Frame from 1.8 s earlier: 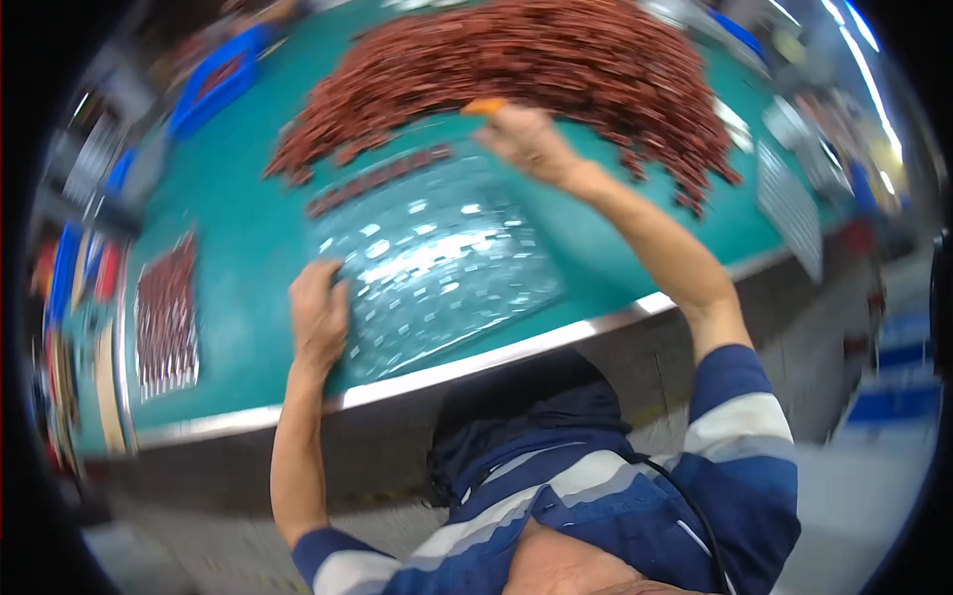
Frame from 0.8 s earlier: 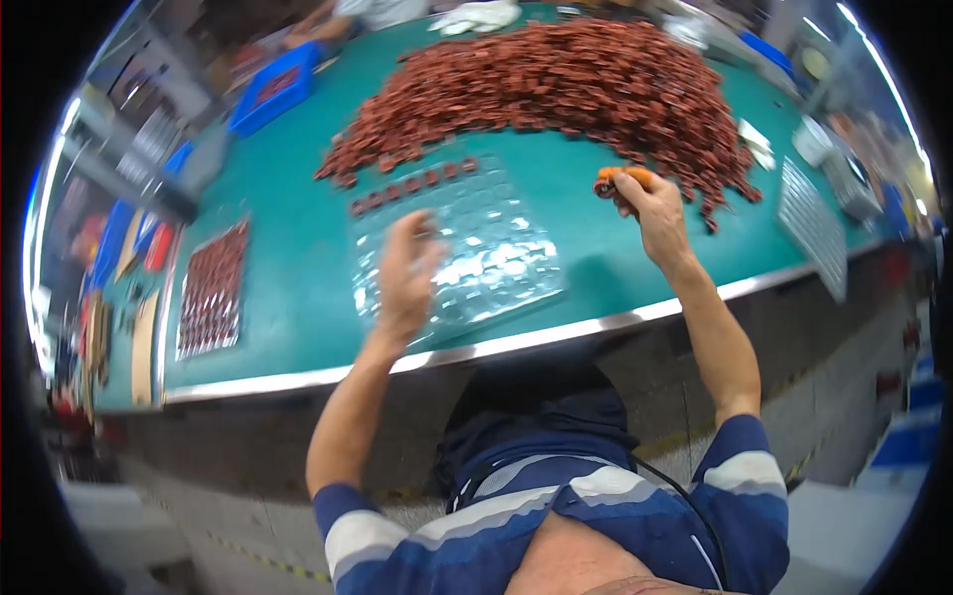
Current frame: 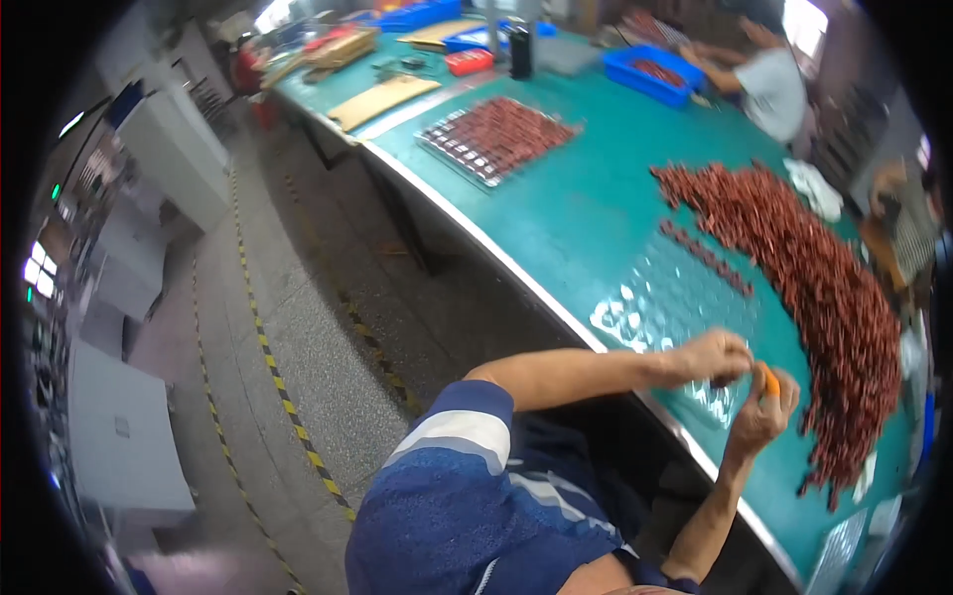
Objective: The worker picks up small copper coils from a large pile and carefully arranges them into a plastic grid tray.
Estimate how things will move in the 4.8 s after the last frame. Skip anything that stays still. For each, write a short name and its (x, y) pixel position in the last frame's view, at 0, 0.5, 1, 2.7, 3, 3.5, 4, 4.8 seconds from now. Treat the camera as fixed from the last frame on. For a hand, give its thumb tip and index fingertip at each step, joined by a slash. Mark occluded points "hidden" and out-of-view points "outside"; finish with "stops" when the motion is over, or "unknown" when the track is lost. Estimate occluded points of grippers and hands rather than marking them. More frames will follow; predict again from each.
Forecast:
copper ring coil with wire leads: (724, 375) (730, 342) (731, 332) (712, 336) (724, 348) (730, 350) (724, 344) (712, 330)
left hand: (747, 361)/(748, 367) (731, 342)/(737, 342) (730, 346)/(736, 334) (717, 348)/(719, 339) (720, 361)/(727, 343) (725, 373)/(731, 348) (727, 345)/(732, 347) (711, 340)/(713, 331)
right hand: (754, 368)/(757, 364) (764, 346)/(750, 334) (756, 354)/(739, 352) (741, 356)/(740, 351) (738, 357)/(720, 362) (741, 363)/(738, 363) (740, 350)/(739, 339) (732, 343)/(742, 329)

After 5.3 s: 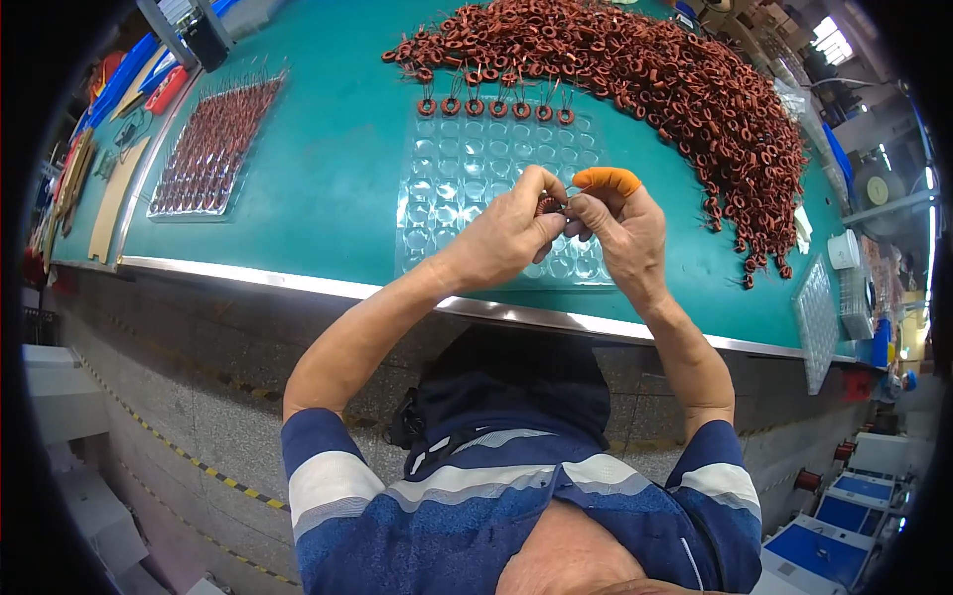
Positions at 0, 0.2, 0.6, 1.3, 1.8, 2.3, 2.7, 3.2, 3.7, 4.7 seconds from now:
copper ring coil with wire leads: (551, 207) (537, 207) (531, 203) (588, 114) stops
copper ring coil with wire leads: hidden hidden hidden hidden hidden hidden hidden hidden (702, 245) (582, 214)
left hand: (559, 217)/(554, 203) (555, 217)/(550, 203) (558, 219)/(553, 204) (437, 183)/(438, 160) (423, 189)/(431, 172) (416, 180)/(425, 168) (418, 182)/(426, 170) unknown
right hand: (577, 197)/(577, 179) (566, 200)/(563, 178) (559, 198)/(569, 176) (595, 103)/(593, 99) (630, 127)/(633, 104) (720, 267)/(732, 255) (732, 270)/(738, 267) (736, 278)/(743, 277) (724, 244)/(707, 231) (607, 226)/(612, 213)

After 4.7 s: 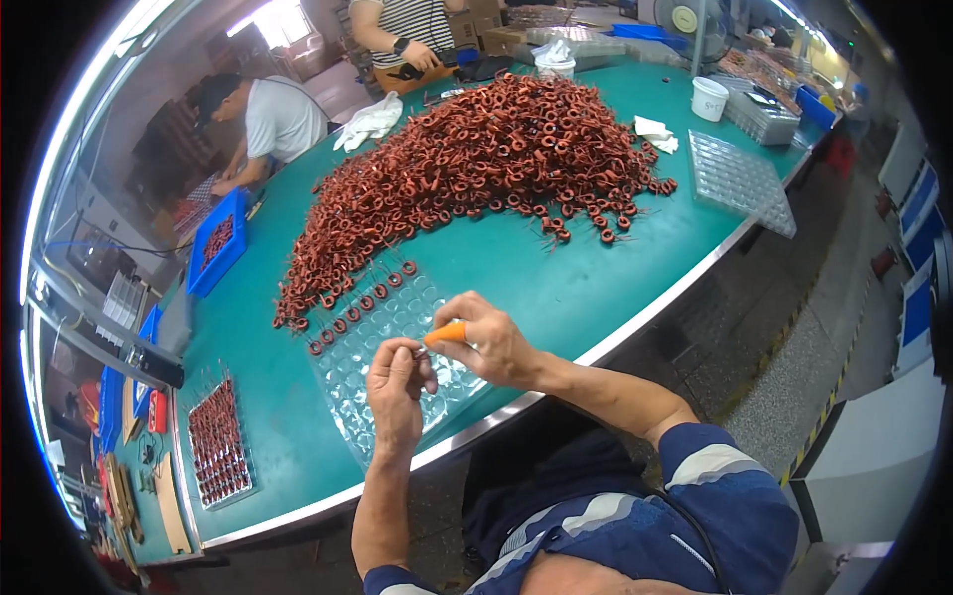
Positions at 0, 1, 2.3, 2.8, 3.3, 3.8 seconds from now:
copper ring coil with wire leads: (418, 358) (400, 362) (409, 366) (410, 372) (412, 379) (407, 387)
left hand: (401, 346)/(417, 344) (414, 347)/(425, 347) (432, 355)/(429, 343) (433, 391)/(425, 375) (446, 381)/(429, 366) (434, 386)/(421, 377)
right hand: (439, 352)/(435, 341) (431, 319)/(431, 326) (441, 341)/(445, 355) (433, 352)/(437, 365) (435, 345)/(439, 356) (433, 365)/(441, 372)

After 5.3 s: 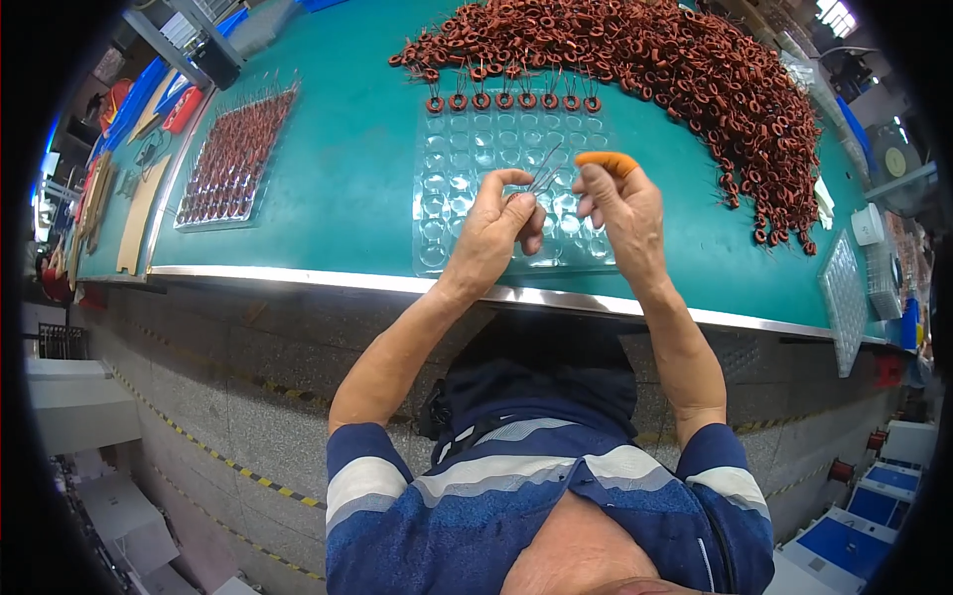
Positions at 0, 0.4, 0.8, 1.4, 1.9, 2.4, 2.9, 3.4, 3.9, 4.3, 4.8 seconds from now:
copper ring coil with wire leads: (520, 202) (556, 160) (596, 120) (607, 121) stops
copper ring coil with wire leads: hidden hidden hidden hidden (722, 186) (660, 178) (632, 179) (643, 201) (632, 186) (611, 176) (617, 187)
left hand: (532, 193)/(537, 185) (509, 191)/(494, 157) (442, 192)/(433, 162) (426, 188)/(428, 173) (477, 189)/(489, 169) (647, 187)/(664, 155) (630, 162)/(637, 180) (652, 219)/(663, 191) (649, 195)/(651, 188) (629, 186)/(628, 176) (628, 202)/(630, 183)
right hand: (582, 167)/(574, 163) (594, 136)/(582, 137) (598, 102)/(597, 101) (696, 148)/(700, 130) (730, 182)/(725, 179) (674, 168)/(654, 166) (664, 173)/(661, 166) (660, 179)/(646, 183) (680, 194)/(670, 198) (669, 201)/(649, 189) (677, 195)/(653, 201)

